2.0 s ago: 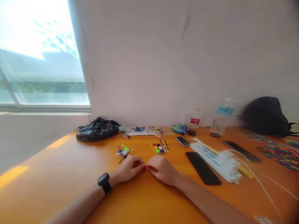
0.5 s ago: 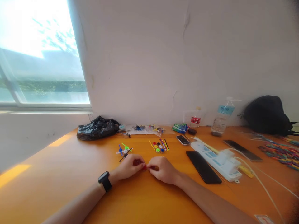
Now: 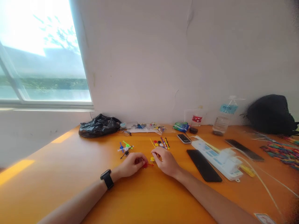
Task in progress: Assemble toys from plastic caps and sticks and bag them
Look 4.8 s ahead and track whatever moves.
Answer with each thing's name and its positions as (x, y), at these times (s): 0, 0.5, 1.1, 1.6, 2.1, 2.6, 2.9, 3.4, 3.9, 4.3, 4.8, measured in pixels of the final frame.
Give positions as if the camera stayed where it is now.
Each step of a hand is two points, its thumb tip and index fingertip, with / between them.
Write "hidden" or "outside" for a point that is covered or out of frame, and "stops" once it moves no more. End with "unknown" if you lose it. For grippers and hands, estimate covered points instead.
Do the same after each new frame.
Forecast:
red cap-and-stick spinner: (146, 166) (148, 163) (141, 156) (135, 150) stops
yellow plastic cap: (152, 159) (152, 159) (152, 159) (148, 162) stops
yellow plastic stick: (152, 143) (152, 143) (148, 148) (150, 155) (149, 154) (148, 156) (148, 157) (149, 160) (151, 161) (152, 163) (151, 164)
left hand: (148, 162)/(148, 164) (147, 163)/(148, 164) (147, 165)/(153, 158) (147, 165)/(151, 163) (145, 160)/(149, 154) (144, 157)/(146, 159) (143, 159)/(147, 160) (144, 163)/(148, 164) (147, 165)/(147, 164) (149, 168)/(146, 167) (148, 164)/(150, 163)
right hand: (154, 153)/(152, 155) (158, 154)/(152, 151) (156, 154)/(152, 153) (157, 155)/(153, 155) (153, 155)/(152, 158) (151, 157)/(150, 159) (151, 159)/(150, 162) (154, 162)/(150, 165) (153, 155)/(150, 156) (162, 145)/(159, 146) (173, 149)/(170, 149)

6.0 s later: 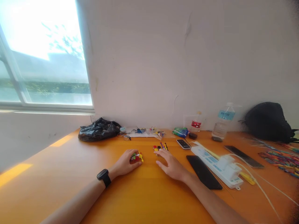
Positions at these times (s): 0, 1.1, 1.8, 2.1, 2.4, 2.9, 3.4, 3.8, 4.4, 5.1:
red cap-and-stick spinner: (137, 159) (159, 171) (159, 170) (158, 172) (158, 171) (152, 166) stops
yellow plastic cap: (140, 156) (153, 167) (153, 167) (153, 167) (153, 167) hidden hidden hidden hidden hidden
yellow plastic stick: (141, 156) (152, 166) (151, 166) (148, 166) (150, 166) (150, 164) (149, 164) (151, 164) (146, 163) (149, 164)
green cap-and-stick spinner: (134, 158) (151, 172) (152, 170) (153, 171) (153, 171) (152, 170) (152, 171) (154, 173) stops
left hand: (141, 163)/(140, 153) (147, 177)/(151, 166) (149, 181)/(148, 168) (149, 181)/(148, 166) (148, 178)/(145, 168) (149, 175)/(147, 169) (149, 176)/(147, 162) (150, 175)/(150, 167) (147, 166)/(147, 156) (147, 161)/(150, 160)
right hand: (158, 162)/(154, 153) (152, 177)/(148, 159) (152, 175)/(150, 169) (156, 178)/(151, 162) (158, 176)/(153, 165) (157, 169)/(155, 158) (159, 170)/(155, 163) (157, 165)/(153, 160) (153, 167)/(150, 155) (153, 163)/(152, 163)

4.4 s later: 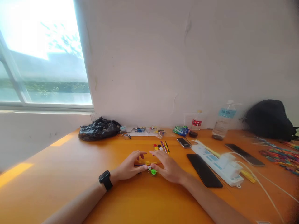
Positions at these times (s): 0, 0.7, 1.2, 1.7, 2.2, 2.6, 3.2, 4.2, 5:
white cap-and-stick spinner: (149, 167) (148, 169) (150, 170) hidden hidden hidden hidden (148, 175) (148, 175)
left hand: (147, 165)/(147, 155) (147, 160)/(150, 158) (149, 163)/(151, 164) (150, 163)/(145, 167) (151, 168)/(145, 172) (150, 163)/(145, 168) (143, 155)/(139, 165) (146, 127)/(146, 132) (138, 129)/(140, 125)
right hand: (153, 165)/(150, 154) (153, 161)/(152, 161) (149, 176)/(148, 164) (147, 174)/(148, 168) (148, 175)/(152, 171) (148, 175)/(150, 170) (144, 179)/(143, 168) (151, 167)/(149, 159) (147, 124)/(149, 117)

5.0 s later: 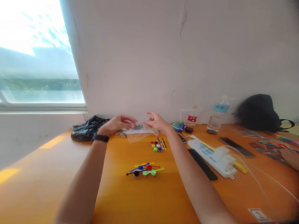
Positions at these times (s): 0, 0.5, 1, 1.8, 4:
small clear plastic bag: (139, 132) (138, 133) (137, 130) (141, 117) (130, 130)
left hand: (134, 127)/(137, 122) (132, 134)/(133, 132) (131, 133)/(134, 126) (131, 118)/(131, 112) (131, 135)/(131, 125)
right hand: (143, 121)/(146, 113) (151, 115)/(148, 113) (151, 117)/(147, 111) (153, 114)/(151, 113) unknown

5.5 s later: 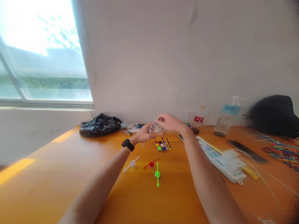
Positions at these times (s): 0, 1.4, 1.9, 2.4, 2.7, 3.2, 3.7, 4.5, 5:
white cap-and-stick spinner: (133, 164) (133, 164) (133, 164) (133, 162) (134, 161) (125, 165) (125, 165) (155, 116) (150, 123)
blue cap-and-stick spinner: hidden hidden (145, 133) (135, 135) hidden hidden hidden hidden hidden
small clear plastic bag: (156, 129) (160, 131) (148, 122) (139, 126) (141, 124) (142, 123) (142, 122) (146, 124) (148, 125)
left hand: (154, 137)/(159, 129) (162, 141)/(167, 128) (151, 124)/(151, 115) (142, 125)/(141, 120) (142, 127)/(141, 118) (142, 127)/(141, 115) (142, 125)/(142, 113) (145, 128)/(146, 115) (151, 128)/(149, 116)
right hand: (156, 121)/(158, 124) (186, 98)/(178, 108) (162, 102)/(163, 110) (139, 165)/(139, 162) (138, 168)/(137, 161) (138, 166)/(134, 158) (131, 165)/(131, 158) (155, 116)/(155, 116) (148, 125)/(149, 121)

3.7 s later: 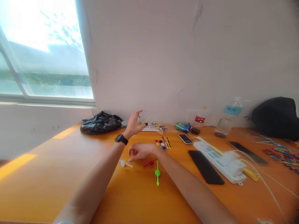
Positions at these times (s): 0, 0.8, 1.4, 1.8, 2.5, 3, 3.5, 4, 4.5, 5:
red cap-and-stick spinner: (151, 163) (151, 163) (151, 163) (151, 163) (151, 163) (144, 148) (146, 126) (143, 129) (142, 129) (145, 134)
green cap-and-stick spinner: (157, 173) (157, 173) (157, 173) (157, 173) (157, 173) (157, 173) (157, 173) (157, 173) (155, 169) (151, 120)
white cap-and-stick spinner: (123, 164) (157, 115) (152, 121) (149, 129) (145, 136) (145, 137) (145, 138) hidden hidden hidden
black cap-and-stick spinner: hidden hidden hidden hidden (138, 139) (138, 139) (137, 139) (134, 134) (135, 135) (137, 138)
small clear plastic bag: (143, 121) (147, 123) (149, 124) (150, 132) (143, 136) (140, 133) (142, 135) (140, 133) (138, 131) (142, 134)
left hand: (144, 124)/(144, 112) (146, 127)/(148, 114) (152, 127)/(151, 115) unknown
right hand: (132, 163)/(131, 156) (156, 114)/(156, 115) (150, 124)/(150, 120) (149, 124)/(155, 124) (155, 148)/(155, 147) (143, 149)/(143, 149) (146, 121)/(145, 118) (163, 159)/(156, 154) (157, 161)/(152, 159) (155, 115)/(154, 116)

